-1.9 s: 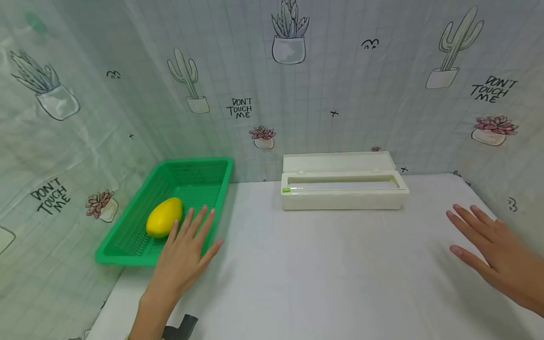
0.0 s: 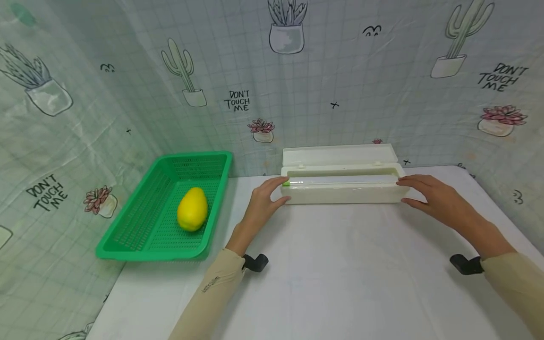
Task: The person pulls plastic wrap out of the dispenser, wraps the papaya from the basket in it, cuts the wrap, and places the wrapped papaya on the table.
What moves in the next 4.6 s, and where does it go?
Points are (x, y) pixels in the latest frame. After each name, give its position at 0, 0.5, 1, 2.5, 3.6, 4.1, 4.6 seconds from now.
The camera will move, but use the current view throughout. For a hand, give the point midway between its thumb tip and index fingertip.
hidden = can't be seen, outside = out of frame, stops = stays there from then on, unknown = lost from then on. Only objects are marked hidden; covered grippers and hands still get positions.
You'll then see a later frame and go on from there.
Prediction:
clear plastic wrap sheet: (343, 180) (344, 179) (346, 180) (344, 180) (343, 177) (332, 172) (325, 172)
white plastic wrap dispenser: (343, 179) (343, 179) (343, 179) (343, 179) (343, 179) (330, 177) (324, 178)
left hand: (288, 189) (294, 187) (297, 190) (293, 185) (291, 174) (286, 171) (274, 169)
right hand: (402, 196) (399, 194) (399, 193) (400, 187) (392, 168) (380, 166) (375, 167)

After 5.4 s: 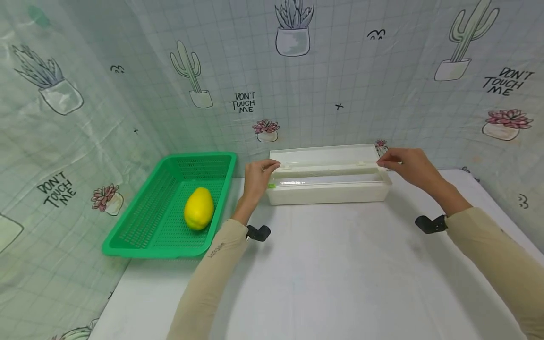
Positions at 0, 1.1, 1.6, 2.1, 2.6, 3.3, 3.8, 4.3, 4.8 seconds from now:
right hand: (381, 165) (384, 162) (386, 164) (388, 163) (391, 162) (395, 161) (398, 157) (401, 153) (403, 150)

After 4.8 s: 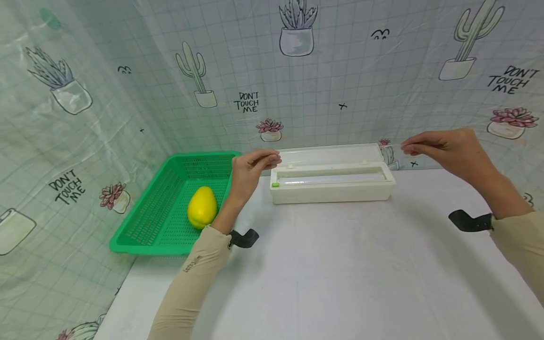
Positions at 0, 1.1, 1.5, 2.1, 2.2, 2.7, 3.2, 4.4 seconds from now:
clear plastic wrap sheet: (336, 166) (337, 166) (338, 166) (339, 166) (339, 165) (339, 166) (339, 166) (345, 178)
left hand: (275, 155) (275, 153) (274, 153) (273, 155) (273, 154) (271, 156) (270, 155) (269, 183)
right hand: (407, 148) (415, 144) (420, 144) (426, 146) (428, 147) (430, 144) (433, 142) (455, 168)

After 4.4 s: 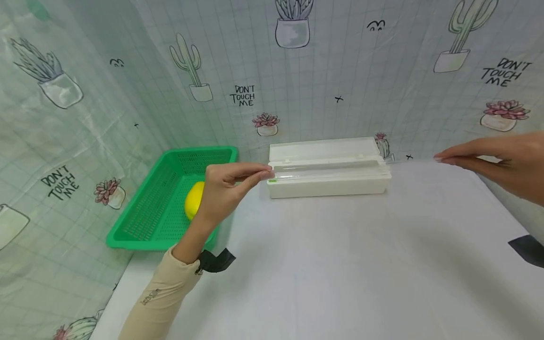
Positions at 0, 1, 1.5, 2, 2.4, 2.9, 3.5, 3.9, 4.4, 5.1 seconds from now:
clear plastic wrap sheet: (342, 170) (343, 167) (344, 167) (345, 217) (339, 243) stops
left hand: (266, 175) (263, 170) (262, 171) (273, 257) (282, 305) (284, 301) (283, 290) (277, 280) (227, 212) (204, 172)
right hand: (450, 159) (458, 147) (465, 145) (454, 246) (426, 303) (406, 296) (408, 287) stops

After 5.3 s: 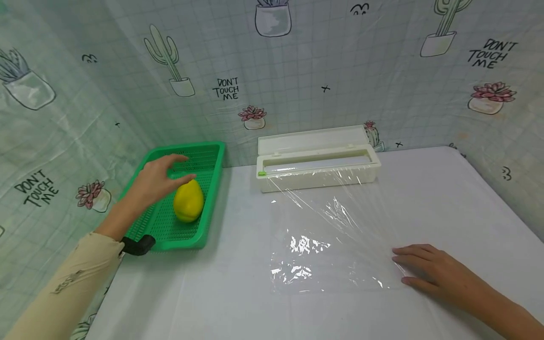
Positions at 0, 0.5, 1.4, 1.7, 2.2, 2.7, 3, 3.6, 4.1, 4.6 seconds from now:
yellow papaya: (189, 201) (189, 201) (191, 199) (190, 201) (184, 199) (183, 192) (184, 193) (184, 192) (183, 183) (189, 166)
left hand: (188, 168) (194, 180) (192, 197) (196, 193) (192, 190) (187, 185) (189, 191) (187, 188) (188, 178) (194, 155)

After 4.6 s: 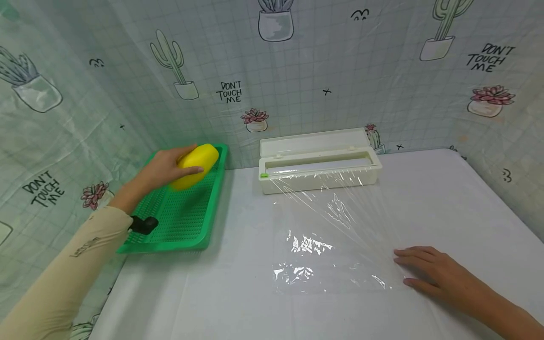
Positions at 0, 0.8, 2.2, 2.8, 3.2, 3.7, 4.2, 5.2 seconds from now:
yellow papaya: (195, 165) (225, 168) (267, 209) (292, 222) (321, 231) (347, 239) (349, 244) (340, 242)
left hand: (197, 157) (227, 159) (268, 208) (292, 223) (321, 232) (349, 240) (351, 245) (333, 237)

